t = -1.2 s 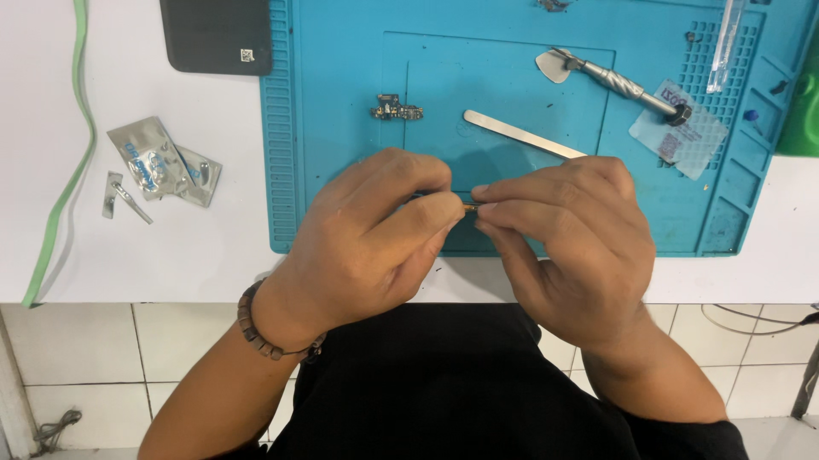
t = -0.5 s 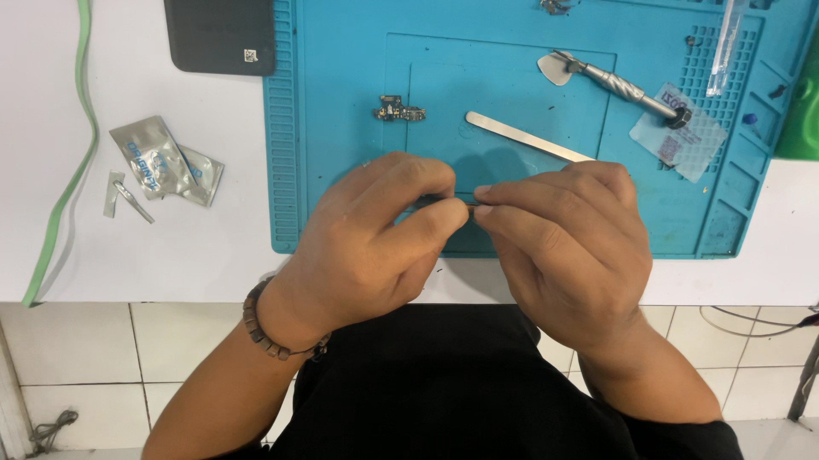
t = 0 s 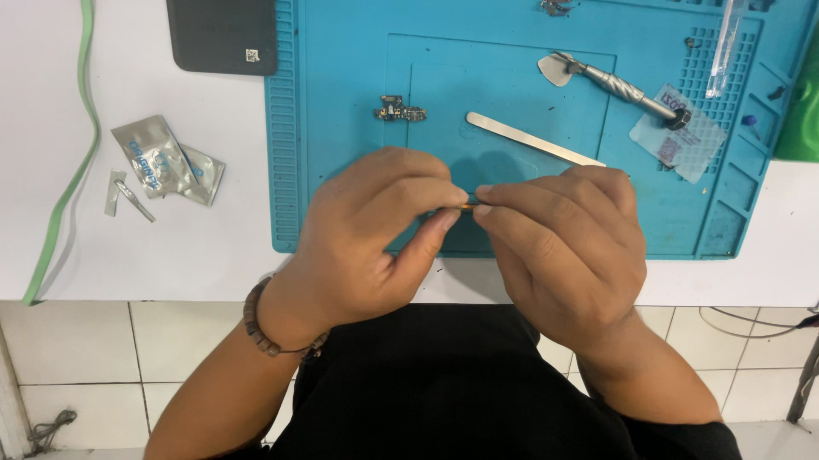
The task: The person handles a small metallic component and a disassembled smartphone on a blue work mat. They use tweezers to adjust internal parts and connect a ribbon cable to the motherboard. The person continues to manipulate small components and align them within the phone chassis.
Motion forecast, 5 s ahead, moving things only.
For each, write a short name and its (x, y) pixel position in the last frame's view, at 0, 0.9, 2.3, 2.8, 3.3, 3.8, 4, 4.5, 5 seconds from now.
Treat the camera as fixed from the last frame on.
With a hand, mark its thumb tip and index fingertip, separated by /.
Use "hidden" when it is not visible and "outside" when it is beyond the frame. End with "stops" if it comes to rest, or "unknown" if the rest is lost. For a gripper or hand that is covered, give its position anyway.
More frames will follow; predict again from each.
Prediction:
right hand: (497, 207)/(483, 212) (493, 211)/(481, 220) (494, 208)/(482, 221) (493, 210)/(486, 216) (500, 219)/(479, 212) (503, 226)/(477, 211) (507, 230)/(483, 215) (508, 236)/(483, 221) (492, 222)/(493, 224)

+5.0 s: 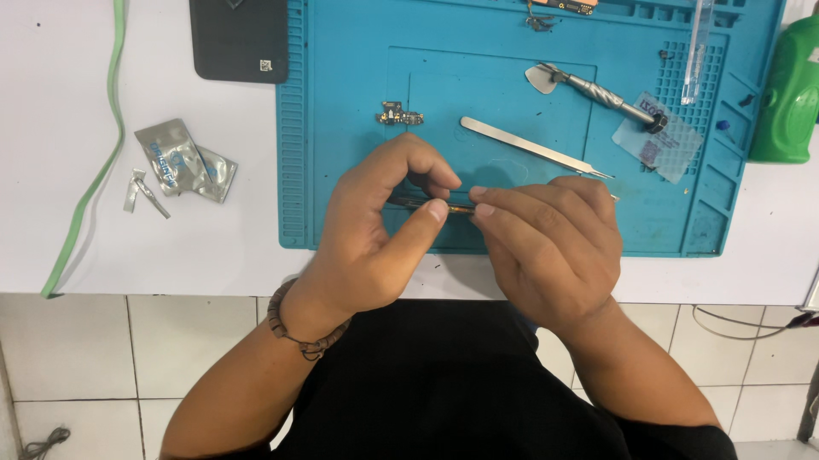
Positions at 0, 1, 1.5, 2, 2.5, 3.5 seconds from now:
black smartphone chassis: (457, 210) (459, 211) (459, 208) (458, 223) (462, 236) (458, 229)
left hand: (438, 200)/(449, 192) (449, 202)/(455, 186) (443, 202)/(453, 179) (442, 215)/(457, 197) (450, 218)/(461, 204) (449, 209)/(454, 197)
right hand: (484, 212)/(485, 213) (502, 235)/(468, 214) (506, 225)/(469, 212) (508, 208)/(495, 211) (530, 214)/(480, 218) (505, 210)/(482, 205)

